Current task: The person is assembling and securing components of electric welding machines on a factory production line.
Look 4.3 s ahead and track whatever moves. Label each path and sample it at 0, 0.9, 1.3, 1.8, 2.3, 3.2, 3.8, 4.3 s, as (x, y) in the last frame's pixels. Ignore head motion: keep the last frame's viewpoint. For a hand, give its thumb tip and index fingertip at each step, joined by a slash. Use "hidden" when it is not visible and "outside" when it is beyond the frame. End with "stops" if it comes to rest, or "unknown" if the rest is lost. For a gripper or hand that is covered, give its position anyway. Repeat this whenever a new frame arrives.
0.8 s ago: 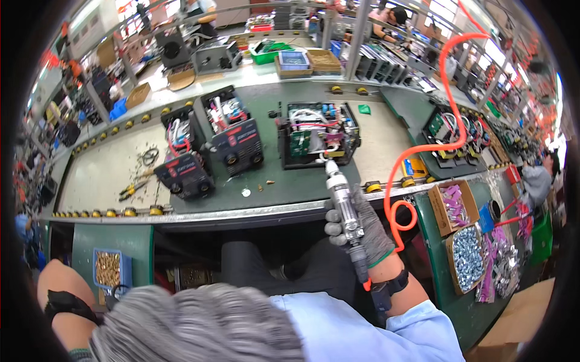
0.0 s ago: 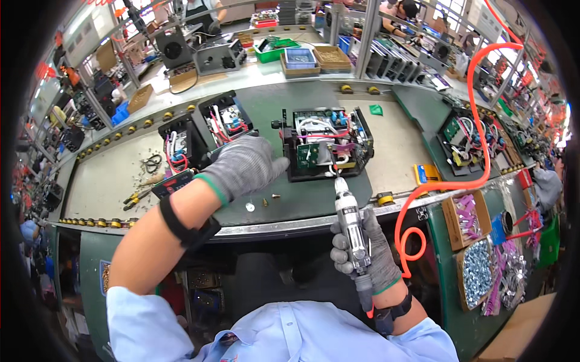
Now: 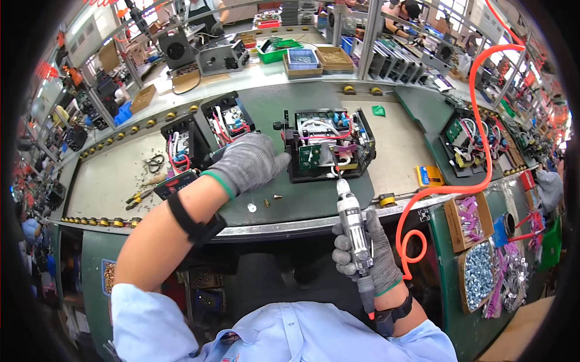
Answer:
silver pneumatic screwdriver with orange hose: (355, 237) (366, 262) (355, 244) (313, 176) (331, 169) (343, 264) (334, 270) (308, 271)
open black welding machine: (230, 127) (243, 137) (250, 129) (261, 137) (250, 149) stops
small brass screw: (266, 203) (266, 203) (266, 203) (266, 203) (266, 203) hidden hidden (254, 201)
silver washer: (252, 207) (252, 207) (252, 207) (252, 207) (252, 207) hidden hidden (253, 193)
left hand: (285, 159)/(263, 159) (252, 134)/(240, 115) (282, 142)/(263, 143) (230, 109)/(223, 113) (245, 159)/(236, 157) (276, 205)/(267, 203) (273, 203)/(268, 194) (244, 196)/(254, 201)
right hand: (377, 210)/(337, 227) (377, 257)/(354, 260) (363, 244)/(342, 244) (315, 174)/(299, 167) (329, 160)/(319, 151) (354, 265)/(334, 266) (338, 278)/(326, 271) (309, 284)/(303, 277)

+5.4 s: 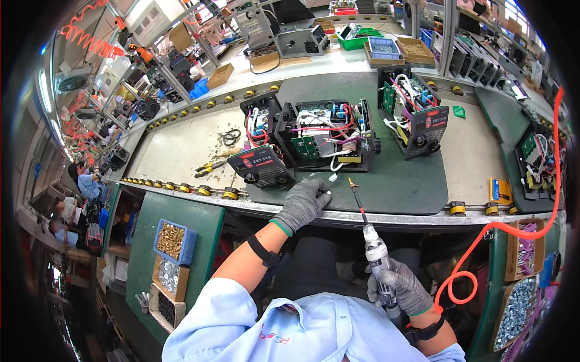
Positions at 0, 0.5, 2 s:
silver pneumatic screwdriver with orange hose: (381, 267) (364, 264) (359, 252)
small brass screw: (351, 182) (331, 175) (332, 165)
left hand: (328, 197)/(323, 191) (324, 166)/(328, 167) (328, 168)/(334, 155)
right hand: (384, 274)/(371, 271) (367, 272)/(357, 268) (362, 258)/(349, 257)

